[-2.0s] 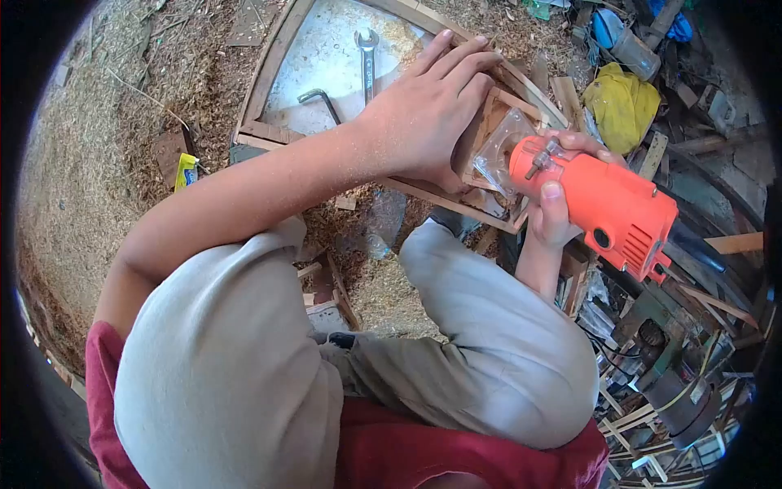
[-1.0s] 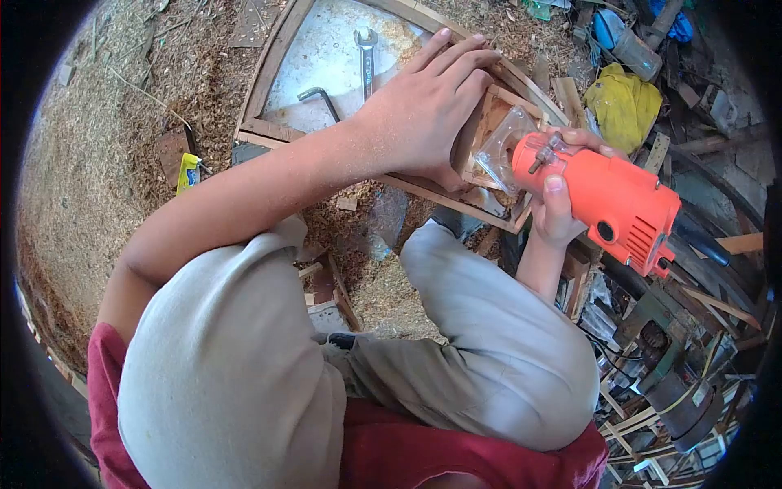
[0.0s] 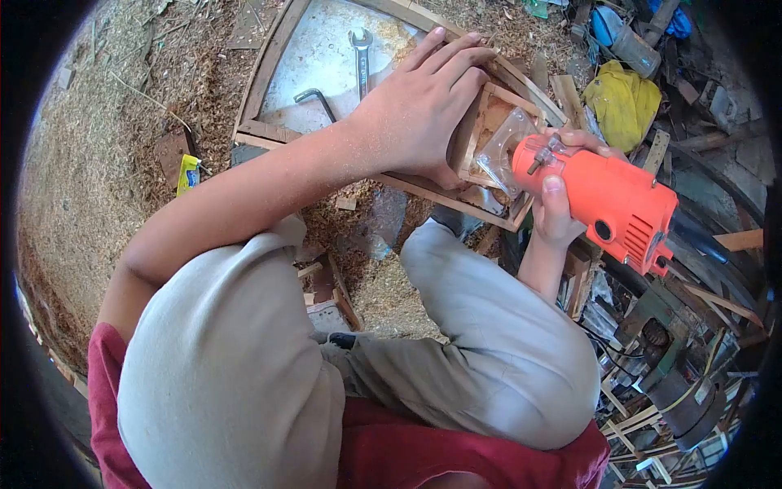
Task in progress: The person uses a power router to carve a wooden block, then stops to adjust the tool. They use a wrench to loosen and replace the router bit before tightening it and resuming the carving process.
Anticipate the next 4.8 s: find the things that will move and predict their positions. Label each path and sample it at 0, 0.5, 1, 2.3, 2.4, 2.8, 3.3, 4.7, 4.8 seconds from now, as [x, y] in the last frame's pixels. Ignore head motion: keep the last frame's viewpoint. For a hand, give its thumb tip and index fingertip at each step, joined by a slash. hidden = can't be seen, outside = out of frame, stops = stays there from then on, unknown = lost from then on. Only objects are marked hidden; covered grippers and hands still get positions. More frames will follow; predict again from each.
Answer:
orange power router: [594, 194] [592, 200] [614, 214] [588, 201] [587, 200] [586, 198] [588, 193] [593, 198] [593, 201]
right hand: [544, 174]/[608, 144] [546, 179]/[605, 152] [583, 197]/[635, 170] [539, 183]/[607, 150] [537, 183]/[605, 148] [536, 183]/[605, 146] [540, 181]/[604, 142] [546, 181]/[608, 151] [547, 185]/[609, 154]

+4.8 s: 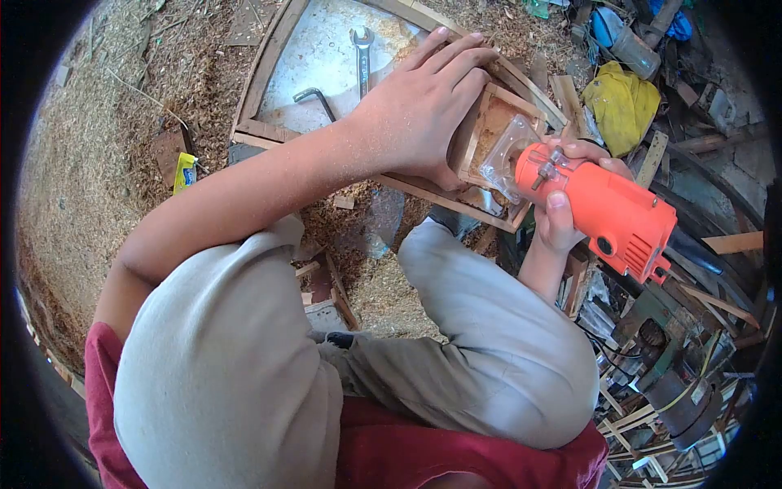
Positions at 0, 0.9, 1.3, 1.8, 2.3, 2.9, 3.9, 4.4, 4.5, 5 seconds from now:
orange power router: [595, 204] [593, 196] [594, 194] [596, 193] [596, 195] [634, 222] [604, 206] stops
right hand: [549, 188]/[611, 158] [547, 178]/[609, 145] [545, 176]/[609, 142] [546, 173]/[612, 143] [551, 176]/[612, 147] [624, 214]/[661, 185] [562, 187]/[624, 160] [549, 184]/[615, 155] [549, 183]/[615, 153] [557, 184]/[612, 155]

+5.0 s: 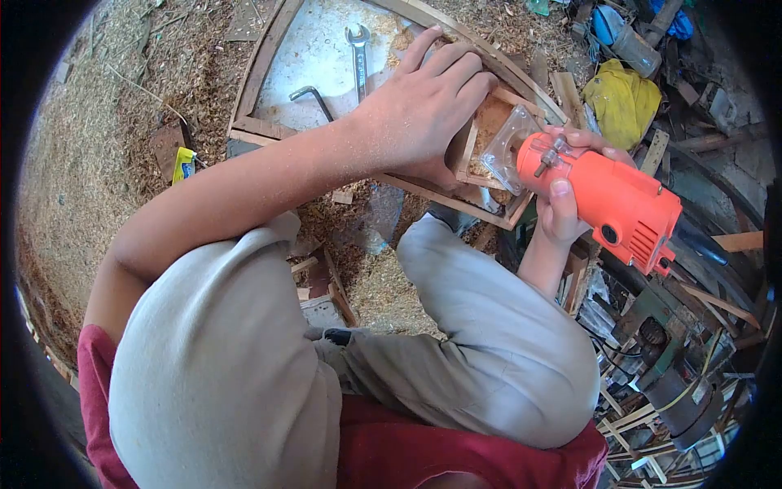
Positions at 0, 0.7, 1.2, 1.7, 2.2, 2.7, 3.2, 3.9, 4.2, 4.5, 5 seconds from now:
orange power router: [599, 194] [594, 203] [598, 205] [598, 208] [610, 213] [632, 219] [606, 209] [589, 210] [590, 209] [592, 205] [591, 198]
left hand: [450, 168]/[491, 79] [451, 167]/[485, 82] [450, 164]/[482, 80] [450, 171]/[486, 79] [447, 170]/[487, 78] [447, 192]/[485, 87] [450, 194]/[491, 84] [455, 176]/[486, 85] [457, 177]/[487, 84] [455, 173]/[487, 83] [454, 171]/[486, 84]
right hand: [556, 176]/[612, 146] [548, 182]/[613, 156] [554, 187]/[616, 160] [557, 188]/[613, 161] [574, 196]/[636, 172] [628, 221]/[654, 190] [572, 199]/[625, 171] [545, 194]/[609, 167] [545, 193]/[615, 168] [549, 189]/[610, 162] [545, 181]/[613, 154]

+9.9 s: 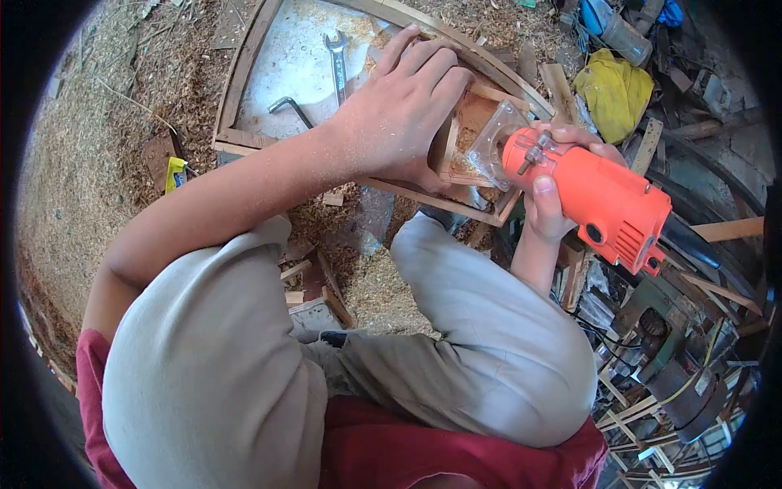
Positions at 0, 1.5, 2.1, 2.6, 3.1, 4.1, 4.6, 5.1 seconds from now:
orange power router: [586, 193] [589, 189] [594, 199] [621, 213] [599, 199] [583, 187] [587, 183] [589, 188]
left hand: [435, 167]/[466, 75] [438, 170]/[464, 71] [439, 171]/[485, 72] [451, 167]/[506, 74] [444, 181]/[491, 70] [438, 174]/[467, 80] stops
right hand: [536, 173]/[603, 145] [540, 171]/[603, 141] [551, 184]/[614, 154] [607, 205]/[651, 179] [561, 181]/[620, 153] [533, 169]/[599, 135] [540, 162]/[601, 133] [540, 167]/[607, 143]

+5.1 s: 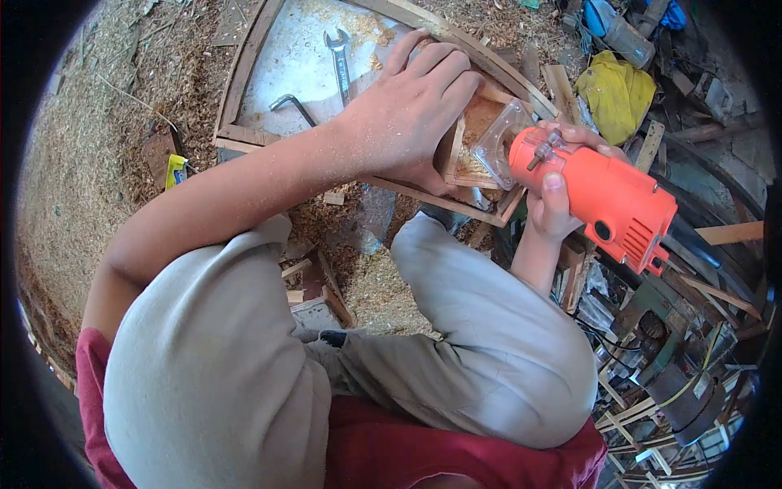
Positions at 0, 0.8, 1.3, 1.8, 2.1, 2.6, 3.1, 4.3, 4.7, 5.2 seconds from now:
orange power router: [593, 192] [585, 192] [590, 185] [594, 186] [593, 194] [586, 193] [585, 185] [590, 182] [613, 194] [622, 205]
small square wooden box: [483, 137] [483, 136] [483, 136] [485, 137] [483, 137] [484, 135] [484, 134] [482, 134] [481, 143] [498, 148]
round wooden disc: hidden hidden hidden hidden hidden hidden hidden hidden [392, 56] [237, 45]
left hand: [441, 170]/[477, 80] [439, 174]/[473, 81] [442, 169]/[470, 80] [441, 168]/[474, 81] [434, 172]/[475, 81] [439, 172]/[474, 79] [439, 168]/[469, 78] [434, 172]/[467, 79] [428, 176]/[472, 82] [469, 206]/[497, 70]
right hand: [543, 169]/[611, 147] [531, 171]/[606, 140] [543, 163]/[603, 133] [548, 163]/[610, 137] [548, 172]/[607, 145] [534, 175]/[606, 141] [534, 165]/[604, 134] [540, 159]/[604, 130] [595, 184]/[635, 152] [625, 223]/[640, 169]

